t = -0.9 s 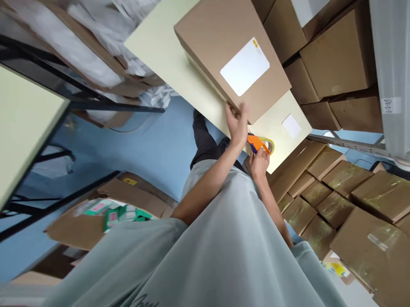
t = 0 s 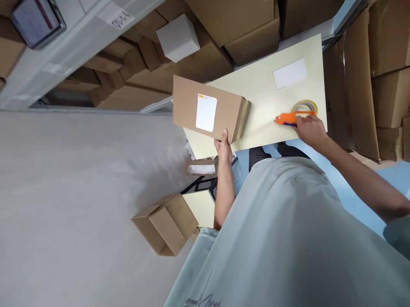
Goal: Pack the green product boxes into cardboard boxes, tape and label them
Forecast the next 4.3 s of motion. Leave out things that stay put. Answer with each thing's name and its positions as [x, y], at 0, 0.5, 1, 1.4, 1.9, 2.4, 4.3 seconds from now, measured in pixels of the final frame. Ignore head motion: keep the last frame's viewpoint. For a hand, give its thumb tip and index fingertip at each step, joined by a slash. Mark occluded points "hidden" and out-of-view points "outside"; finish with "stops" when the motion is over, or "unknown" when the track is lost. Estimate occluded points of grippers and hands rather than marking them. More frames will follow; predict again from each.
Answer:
sealed cardboard box with labels: [210, 109] [209, 109] [212, 121] [215, 122] [214, 124] [215, 121] [194, 132]
orange tape dispenser: [296, 115] [261, 81] [241, 143] [254, 147] [273, 80] [249, 82] [246, 86]
left hand: [224, 128]/[221, 125] [224, 127]/[222, 124] [198, 140]/[195, 136] [194, 139]/[185, 134] [196, 135]/[186, 133] [195, 133]/[185, 130] [241, 134]/[241, 121]
right hand: [291, 125]/[296, 123] [257, 86]/[271, 93] [249, 145]/[245, 146] [261, 151]/[256, 149] [276, 92]/[278, 83] [258, 91]/[257, 85] [236, 102]/[241, 97]

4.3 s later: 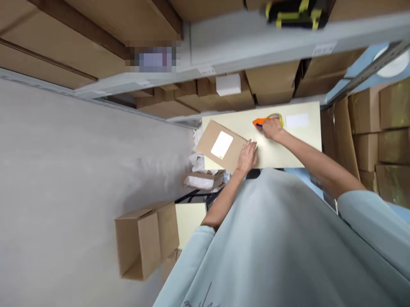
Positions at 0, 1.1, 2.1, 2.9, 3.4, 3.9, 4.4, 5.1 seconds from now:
sealed cardboard box with labels: [223, 146] [219, 152] [225, 146] [221, 149] [222, 147] [238, 143] [236, 140] [242, 136]
orange tape dispenser: [267, 123] [219, 35] hidden [224, 31] stops
left hand: [256, 155]/[258, 145] [220, 90]/[222, 90] [245, 142]/[247, 142] [232, 134]/[235, 129] [199, 127]/[199, 130] [206, 142]/[211, 145] unknown
right hand: [258, 131]/[261, 129] [224, 51]/[230, 22] [251, 138]/[245, 146] [262, 149]/[259, 151] [256, 141]/[248, 143] [260, 139]/[266, 138] [254, 138]/[263, 132] [259, 151]/[265, 149]

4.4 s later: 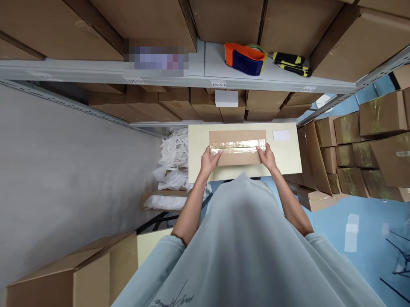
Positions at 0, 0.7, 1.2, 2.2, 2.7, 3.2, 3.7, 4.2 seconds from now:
right hand: [257, 146]/[260, 142] [259, 158]/[261, 157] [264, 164]/[263, 160] [285, 137]/[284, 138] [288, 134]/[284, 135] [277, 135]/[273, 131] [272, 138]/[269, 131] [271, 137]/[270, 131]

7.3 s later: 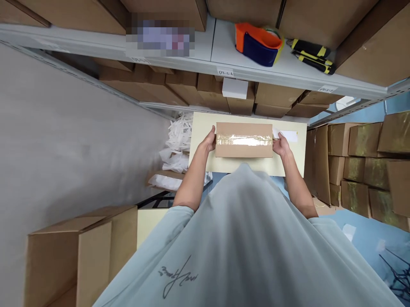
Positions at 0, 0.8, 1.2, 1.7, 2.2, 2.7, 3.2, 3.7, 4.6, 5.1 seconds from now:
white shipping label: [277, 133] [282, 137] [279, 135] [262, 138] [243, 148] [235, 156] [253, 147] [236, 151] [242, 147] [246, 146]
left hand: [221, 121]/[228, 128] [218, 146]/[223, 134] [232, 143]/[229, 136] [251, 152]/[248, 154] [246, 154]/[244, 155] [234, 157]/[234, 159] unknown
right hand: [277, 130]/[272, 134] [283, 136]/[279, 133] [275, 140]/[272, 141] [261, 142]/[258, 146] [249, 146]/[253, 144] [236, 157]/[235, 160] [262, 161]/[262, 164] [241, 158]/[243, 161] [251, 150]/[252, 151] [253, 147]/[254, 148]

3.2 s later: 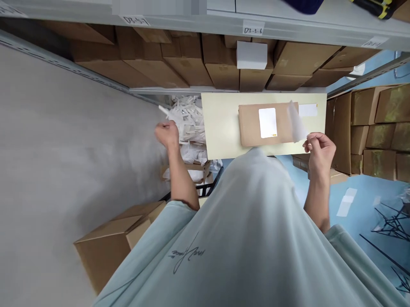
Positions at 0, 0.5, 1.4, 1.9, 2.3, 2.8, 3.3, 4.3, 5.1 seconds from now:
white shipping label: [296, 122] [282, 129] [279, 124] [280, 123] [275, 118] [269, 120] stops
right hand: [307, 136]/[306, 139] [289, 135]/[288, 139] [287, 127]/[286, 128] [285, 123]/[285, 125] [280, 120]/[281, 123] [274, 120]/[276, 123] [274, 120]/[276, 123] [270, 123]/[274, 124] [269, 124]/[267, 111]

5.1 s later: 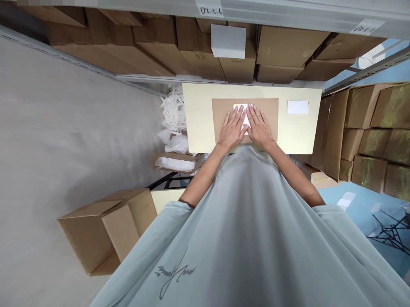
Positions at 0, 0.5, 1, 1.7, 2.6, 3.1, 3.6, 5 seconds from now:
sealed cardboard box with labels: [245, 120] [245, 120] [245, 120] [289, 181] [404, 203] outside [409, 178] hidden
left hand: [249, 124]/[249, 110] [247, 126]/[242, 109] [234, 137]/[226, 126] [253, 183]/[251, 177] [391, 204]/[384, 198] [404, 181]/[400, 179] [387, 190]/[382, 187] [273, 293]/[271, 275]
right hand: [244, 123]/[245, 107] [247, 122]/[245, 108] [274, 137]/[281, 124] [317, 207]/[325, 181] outside unknown

